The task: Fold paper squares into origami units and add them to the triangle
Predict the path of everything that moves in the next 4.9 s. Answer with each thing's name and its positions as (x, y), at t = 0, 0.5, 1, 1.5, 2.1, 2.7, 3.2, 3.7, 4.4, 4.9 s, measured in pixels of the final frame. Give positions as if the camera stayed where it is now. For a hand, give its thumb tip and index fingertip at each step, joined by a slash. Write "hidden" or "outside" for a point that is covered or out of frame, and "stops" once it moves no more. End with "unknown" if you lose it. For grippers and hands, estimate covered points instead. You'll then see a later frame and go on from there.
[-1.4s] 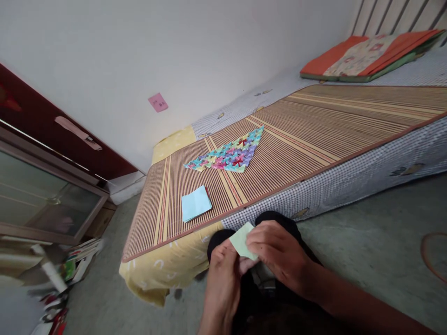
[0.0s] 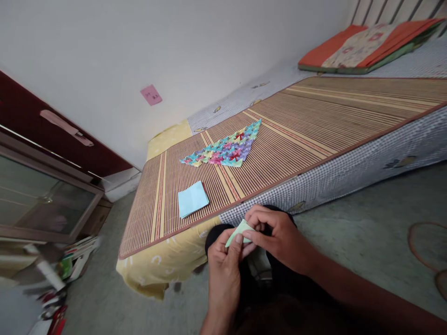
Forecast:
left hand: (242, 231)/(247, 229) (243, 230)/(246, 232) (248, 231)/(246, 236) (240, 230)/(236, 244) (238, 229)/(239, 239) (243, 227)/(245, 241) (255, 236)/(249, 246) (245, 232)/(254, 247) (242, 230)/(240, 238) (249, 235)/(244, 242)
right hand: (246, 230)/(256, 238) (246, 227)/(253, 235) (245, 228)/(251, 228) (249, 209)/(248, 216) (246, 223)/(247, 228) (251, 217)/(248, 225) (247, 220)/(251, 229) (249, 214)/(254, 224) (240, 236)/(253, 238) (249, 226)/(261, 235)

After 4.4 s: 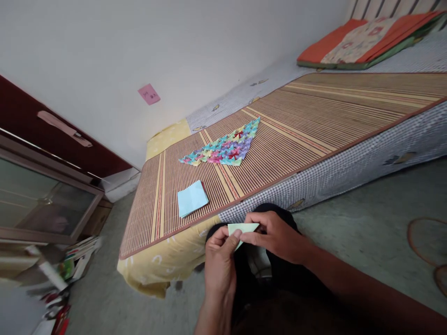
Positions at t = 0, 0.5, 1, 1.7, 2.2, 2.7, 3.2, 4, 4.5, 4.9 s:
light green origami paper: (242, 230) (245, 237) (248, 232) (250, 232) (251, 229) (246, 235) (239, 235) (245, 236) (248, 225) (247, 225)
left hand: (241, 230)/(239, 237) (248, 234)/(243, 241) (242, 229)/(246, 241) (243, 227)/(247, 229) (241, 226)/(245, 230) (239, 226)/(244, 226) (243, 230)/(238, 216) (258, 234)/(258, 242) (243, 229)/(244, 237) (247, 231)/(245, 234)
right hand: (239, 235)/(252, 237) (248, 225)/(260, 234) (248, 223)/(256, 230) (245, 232)/(250, 228) (246, 228)/(250, 232) (248, 229)/(239, 232) (253, 230)/(238, 215) (242, 220)/(244, 229) (245, 211)/(247, 222) (245, 211)/(244, 220)

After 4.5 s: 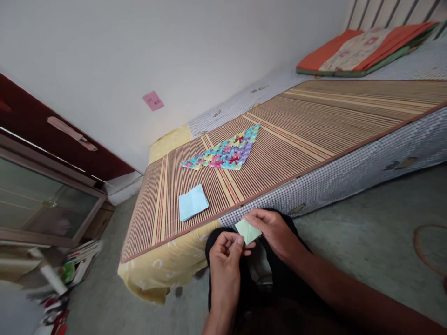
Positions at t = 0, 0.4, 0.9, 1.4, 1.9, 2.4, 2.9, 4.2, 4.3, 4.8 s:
light green origami paper: (248, 230) (247, 230) (243, 228) (244, 227) (246, 233) (247, 233) (248, 234) (248, 247) (247, 247) (244, 246)
left hand: (243, 234)/(244, 242) (247, 236)/(245, 239) (246, 235)/(242, 240) (244, 230)/(238, 233) (237, 229)/(241, 238) (246, 235)/(243, 231) (253, 239)/(244, 228) (239, 238)/(242, 245) (239, 237)/(242, 247) (235, 233)/(237, 244)
right hand: (245, 216)/(247, 227) (245, 216)/(245, 225) (241, 219)/(247, 228) (238, 223)/(243, 231) (238, 227)/(245, 238) (240, 220)/(241, 238) (242, 220)/(244, 235) (241, 235)/(234, 239) (240, 235)/(233, 239) (239, 235)/(228, 236)

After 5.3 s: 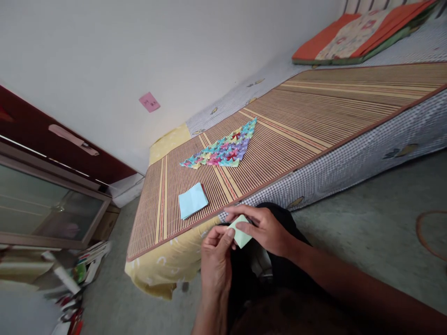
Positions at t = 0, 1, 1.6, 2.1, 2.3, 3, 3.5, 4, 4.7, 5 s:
light green origami paper: (241, 232) (232, 225) (232, 233) (234, 239) (235, 241) (238, 246) (242, 245) (240, 229) (242, 220) (245, 226)
left hand: (232, 228)/(231, 236) (228, 235)/(225, 225) (225, 231)/(226, 235) (227, 233)/(226, 240) (227, 232)/(225, 239) (230, 233)/(235, 240) (235, 232)/(237, 239) (228, 228)/(231, 240) (239, 231)/(244, 238) (235, 228)/(236, 231)
right hand: (236, 222)/(227, 217) (242, 233)/(233, 219) (237, 227)/(239, 234) (239, 229)/(245, 238) (241, 230)/(247, 239) (243, 237)/(251, 246) (240, 231)/(250, 243) (237, 243)/(241, 246) (239, 226)/(249, 230) (241, 228)/(255, 237)

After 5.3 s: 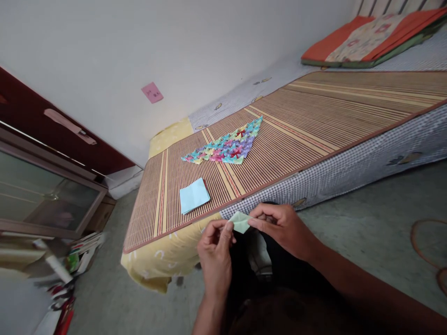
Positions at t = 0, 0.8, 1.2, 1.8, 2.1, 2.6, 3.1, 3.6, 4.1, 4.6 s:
light green origami paper: (240, 222) (239, 221) (240, 221) (239, 223) (240, 224) (240, 231) (247, 231) (241, 222) (251, 235) (243, 223)
left hand: (232, 221)/(233, 227) (233, 227)/(235, 229) (234, 225)/(233, 232) (234, 226)/(229, 233) (242, 223)/(236, 218) (236, 222)/(234, 228) (244, 222)/(241, 230) (238, 219)/(235, 230) (246, 225)/(243, 237) (239, 222)/(238, 235)
right hand: (249, 219)/(251, 227) (250, 223)/(247, 232) (248, 224)/(252, 233) (243, 223)/(244, 218) (244, 220)/(241, 225) (246, 223)/(252, 235) (247, 217)/(253, 232) (241, 236)/(250, 246) (247, 216)/(263, 237) (242, 229)/(255, 242)

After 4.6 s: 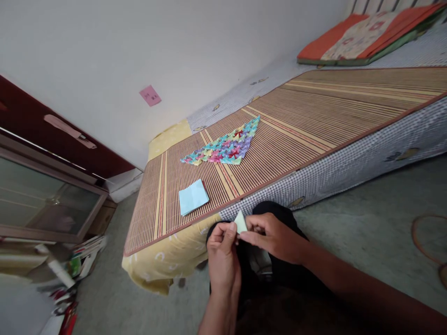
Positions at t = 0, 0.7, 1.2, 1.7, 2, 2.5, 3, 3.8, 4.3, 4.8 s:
light green origami paper: (240, 223) (242, 226) (249, 224) (239, 226) (241, 229) (241, 229) (248, 228) (242, 231) (243, 233) (241, 230)
left hand: (236, 222)/(236, 235) (239, 221)/(238, 227) (247, 222)/(257, 221) (249, 226)/(249, 218) (252, 229)/(241, 211) (251, 231)/(240, 210) (248, 237)/(247, 228) (241, 236)/(240, 233) (243, 238)/(242, 234) (239, 232)/(238, 232)
right hand: (239, 229)/(252, 241) (243, 226)/(249, 230) (254, 219)/(242, 224) (249, 221)/(242, 224) (245, 226)/(248, 234) (242, 224)/(247, 232) (244, 218)/(248, 230) (250, 230)/(240, 230) (247, 230)/(244, 233) (245, 224)/(247, 233)

